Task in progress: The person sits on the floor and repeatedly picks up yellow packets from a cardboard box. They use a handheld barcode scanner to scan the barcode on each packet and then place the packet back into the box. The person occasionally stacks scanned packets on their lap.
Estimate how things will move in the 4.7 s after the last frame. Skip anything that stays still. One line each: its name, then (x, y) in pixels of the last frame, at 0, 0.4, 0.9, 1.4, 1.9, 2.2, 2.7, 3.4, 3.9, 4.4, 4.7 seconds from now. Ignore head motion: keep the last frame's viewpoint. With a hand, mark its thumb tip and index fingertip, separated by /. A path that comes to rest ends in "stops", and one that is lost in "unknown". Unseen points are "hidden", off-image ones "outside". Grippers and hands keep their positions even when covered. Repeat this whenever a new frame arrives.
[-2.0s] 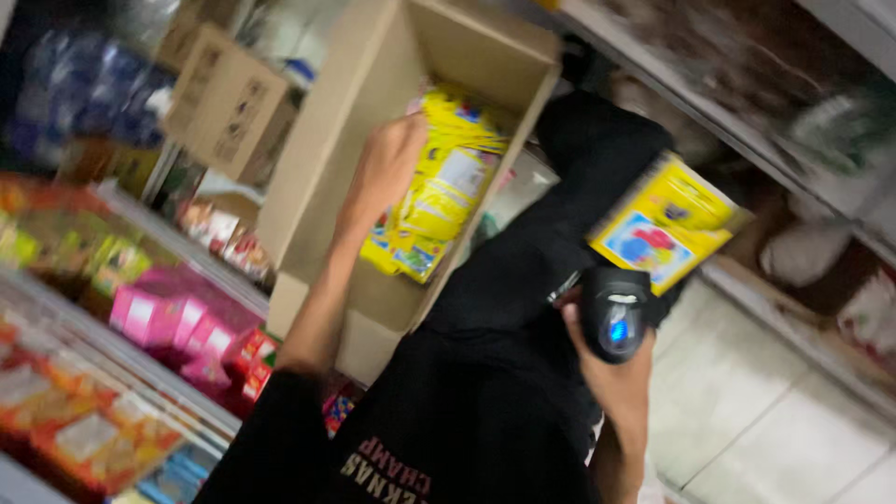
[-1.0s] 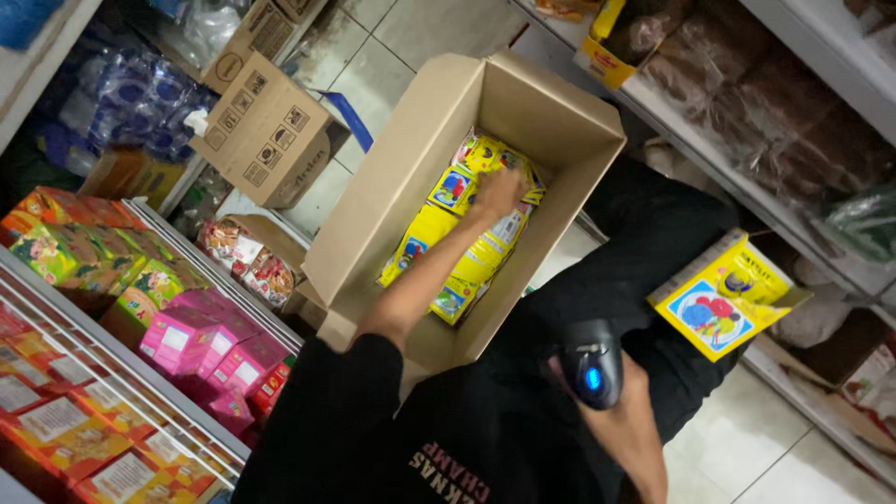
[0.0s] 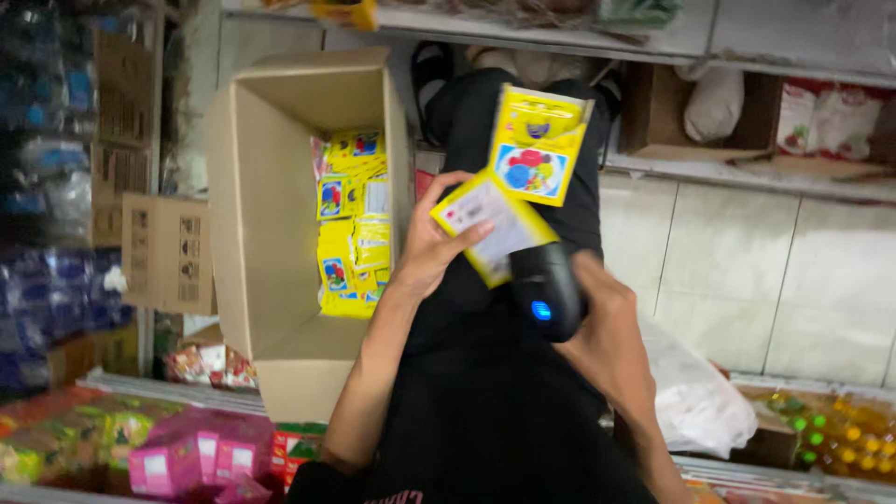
black barcode scanner: (546, 291) (648, 256) (664, 219) (652, 236) (588, 245) (574, 238) (534, 291) (447, 308) (496, 288) (547, 313) (539, 316)
yellow Satelit display box: (538, 146) (538, 146) (538, 146) (538, 146) (542, 175) (547, 155) (519, 184) stops
yellow agar powder packet: (490, 227) (556, 252) (536, 86) (518, 86) (555, 113) (559, 125) hidden hidden hidden hidden hidden
yellow agar powder packet: hidden hidden hidden hidden hidden hidden hidden (392, 182) (340, 147) (488, 153) (519, 208)
left hand: (490, 230)/(473, 179) (564, 283)/(544, 187) (510, 106)/(531, 71) (519, 92)/(530, 34) (546, 205)/(568, 57) (552, 193)/(583, 80) (346, 235)/(332, 207) (402, 168)/(398, 145) (329, 168)/(309, 143) (430, 165)/(441, 137) (470, 207)/(479, 182)
right hand: (536, 304)/(561, 282) (582, 265)/(604, 263) (605, 227)/(606, 225) (595, 243)/(599, 239) (549, 254)/(558, 242) (542, 258)/(559, 245) (499, 317)/(504, 296) (425, 336)/(430, 301) (471, 314)/(488, 304) (551, 347)/(564, 272) (554, 328)/(568, 295)

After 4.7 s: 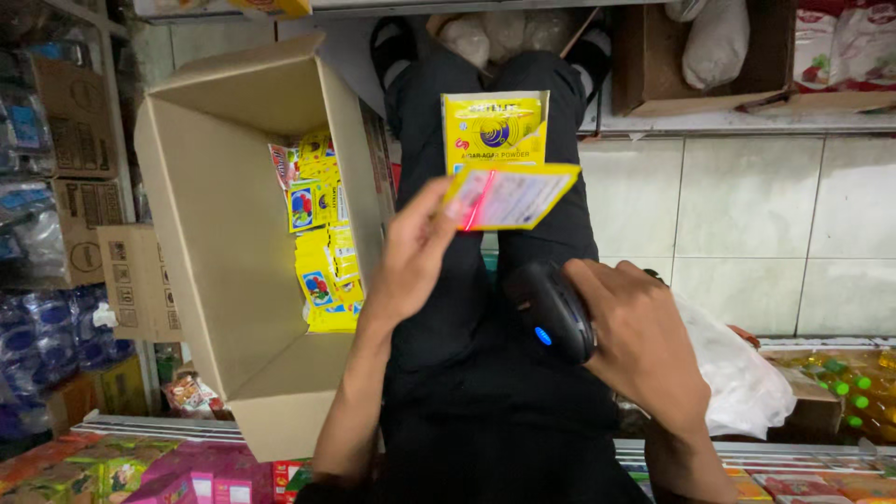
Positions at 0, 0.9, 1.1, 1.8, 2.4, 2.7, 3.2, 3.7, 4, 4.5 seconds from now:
black barcode scanner: (549, 312) (642, 228) (674, 219) (600, 224) (569, 220) (572, 209) (565, 209) (538, 200) (551, 214) (512, 240)
yellow Satelit display box: (494, 137) (494, 137) (494, 137) (494, 137) (540, 197) (524, 198) (485, 212) (471, 225) (435, 244) (319, 300)
yellow agar powder packet: (511, 197) (522, 228) (453, 170) (479, 74) (505, 133) (510, 131) (466, 163) hidden hidden hidden
left hand: (458, 205)/(464, 176) (506, 250)/(528, 216) (442, 176)/(447, 148) (471, 94)/(463, 51) (502, 172)/(475, 92) (487, 146)/(467, 67) (457, 150)/(440, 120) (466, 177)/(458, 145) (468, 210)/(442, 155) (380, 256)/(344, 211)
right hand: (567, 323)/(577, 285) (585, 243)/(592, 224) (609, 225)/(610, 220) (556, 241)/(575, 225) (529, 237)/(552, 197) (531, 227)/(553, 184) (516, 218)/(540, 193) (500, 225)/(526, 186) (502, 247)/(528, 241) (464, 275)/(486, 242)

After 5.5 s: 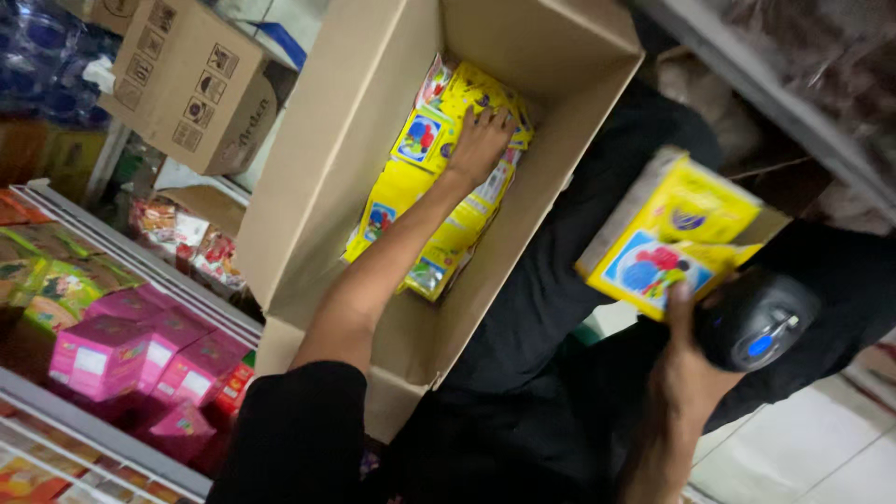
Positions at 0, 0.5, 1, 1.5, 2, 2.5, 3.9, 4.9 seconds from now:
black barcode scanner: (756, 322) (691, 310) (620, 468) (795, 503) (782, 406) (719, 329) (707, 410) (507, 382)
yellow Satelit display box: (675, 238) (649, 262) (794, 373) (794, 373) (794, 373) (682, 299) (633, 237) (633, 237)
yellow agar powder packet: (490, 140) (490, 116) (635, 296) (703, 423) (719, 307) (785, 181) hidden hidden
yellow agar powder packet: hidden hidden hidden hidden hidden hidden (485, 132) (494, 244)
left hand: (495, 145)/(511, 123) (471, 112)/(469, 68) (572, 310)/(575, 233) (668, 407)/(694, 343) (656, 297)/(710, 312) (753, 183)/(804, 119) (514, 146)/(504, 97) (445, 247)/(458, 212)
right hand: (678, 284)/(724, 283) (632, 293)/(672, 295) (622, 484)/(636, 451) (746, 495)/(796, 474) (715, 390)/(740, 357) (656, 320)/(667, 310) (630, 352)/(656, 360) (513, 408)/(522, 381)

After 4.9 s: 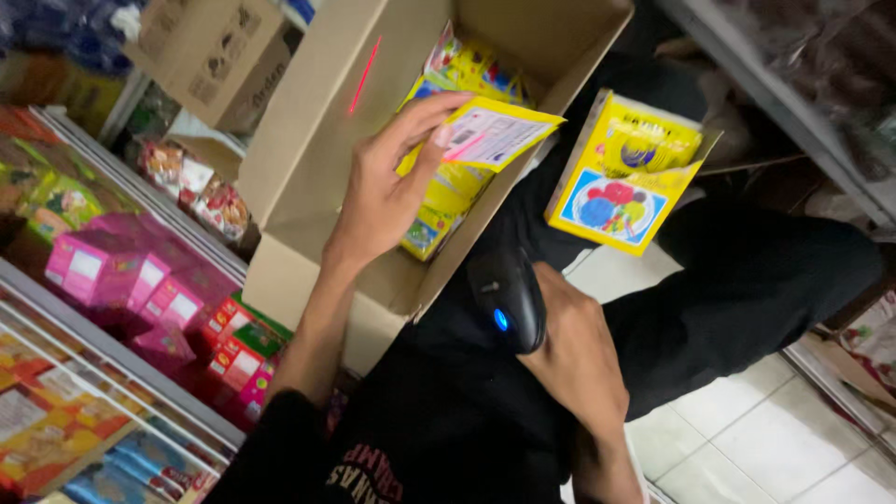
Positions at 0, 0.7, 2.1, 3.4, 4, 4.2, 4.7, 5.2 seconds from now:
black barcode scanner: (507, 298) (734, 397) (731, 325) (501, 316) (612, 368) (622, 366) (726, 307) (662, 259)
yellow Satelit display box: (627, 174) (627, 174) (627, 174) (627, 174) (627, 174) (627, 174) (627, 174) (580, 207)
yellow agar powder packet: (497, 134) (633, 337) hidden hidden hidden hidden hidden hidden
yellow agar powder packet: hidden hidden hidden (491, 129) (524, 221) (529, 306) (602, 132) (667, 162)
left hand: (448, 132)/(463, 101) (623, 336)/(680, 317) outside (456, 108)/(481, 53) (460, 201)/(471, 168) (504, 272)/(525, 238) (583, 144)/(582, 114) (667, 156)/(694, 111)
right hand: (512, 326)/(523, 297) (640, 353)/(667, 354) (661, 282)/(699, 273) (469, 323)/(485, 296) (566, 329)/(622, 324) (549, 344)/(585, 335) (667, 277)/(679, 265) (604, 253)/(627, 239)

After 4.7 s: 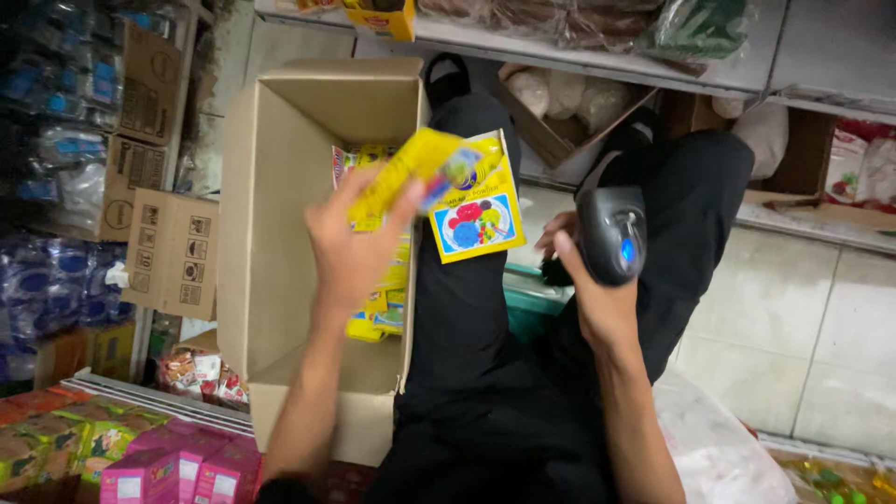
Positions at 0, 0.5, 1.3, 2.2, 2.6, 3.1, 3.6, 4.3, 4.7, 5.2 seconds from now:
black barcode scanner: (612, 235) (578, 224) (576, 231) (619, 241) (566, 290) (464, 342) (466, 345) (594, 298) (633, 254) (539, 240)
yellow Satelit display box: (473, 203) (499, 224) (499, 220) (488, 198) (488, 198) (488, 198) (488, 198) (488, 198) (488, 198) (462, 223)
yellow agar powder packet: (417, 179) (495, 164) (496, 113) hidden hidden hidden hidden hidden hidden hidden
yellow agar powder packet: hidden hidden hidden hidden (429, 200) (388, 219) (356, 239) (513, 326) (535, 255) (479, 141)
left hand: (410, 194)/(396, 177) (490, 161)/(486, 123) (494, 161)/(497, 62) (400, 173)/(387, 156) (448, 204)/(433, 177) (384, 219)/(385, 207) (324, 252)/(313, 210) (501, 309)/(503, 281) (508, 297)/(536, 276) (462, 159)/(486, 103)
right hand: (553, 241)/(559, 226) (528, 248)/(543, 226) (524, 254)/(531, 231) (560, 239)/(596, 198) (512, 305)/(525, 277) (448, 364)/(446, 337) (477, 358)/(467, 331) (546, 319)/(571, 282) (572, 269)/(579, 255) (496, 264)/(507, 250)

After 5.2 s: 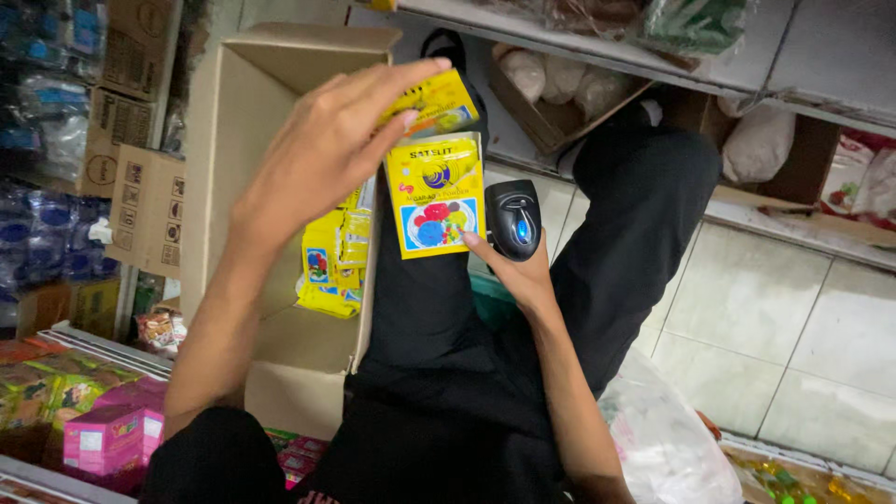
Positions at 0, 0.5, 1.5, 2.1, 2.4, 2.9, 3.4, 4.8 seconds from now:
black barcode scanner: (512, 218) (519, 216) (523, 218) (525, 219) (526, 218) (527, 218) (530, 221) (354, 296)
yellow Satelit display box: (437, 196) (435, 200) (441, 202) (441, 213) (445, 212) (445, 215) (450, 225) (365, 143)
yellow agar powder packet: (431, 101) (418, 100) (413, 85) (411, 107) (417, 113) (424, 148) (429, 157) hidden
left hand: (414, 120)/(438, 61) (408, 112)/(434, 45) (396, 88)/(393, 26) (402, 108)/(416, 47) (408, 106)/(421, 47) (425, 158)/(437, 95) (429, 171)/(448, 105) (407, 155)/(381, 130)
right hand: (466, 239)/(480, 227) (469, 237)/(484, 226) (471, 239)/(482, 224) (474, 241)/(483, 226) (475, 241)/(482, 224) (476, 242)/(491, 226) (481, 248)/(492, 230) (365, 301)/(343, 266)

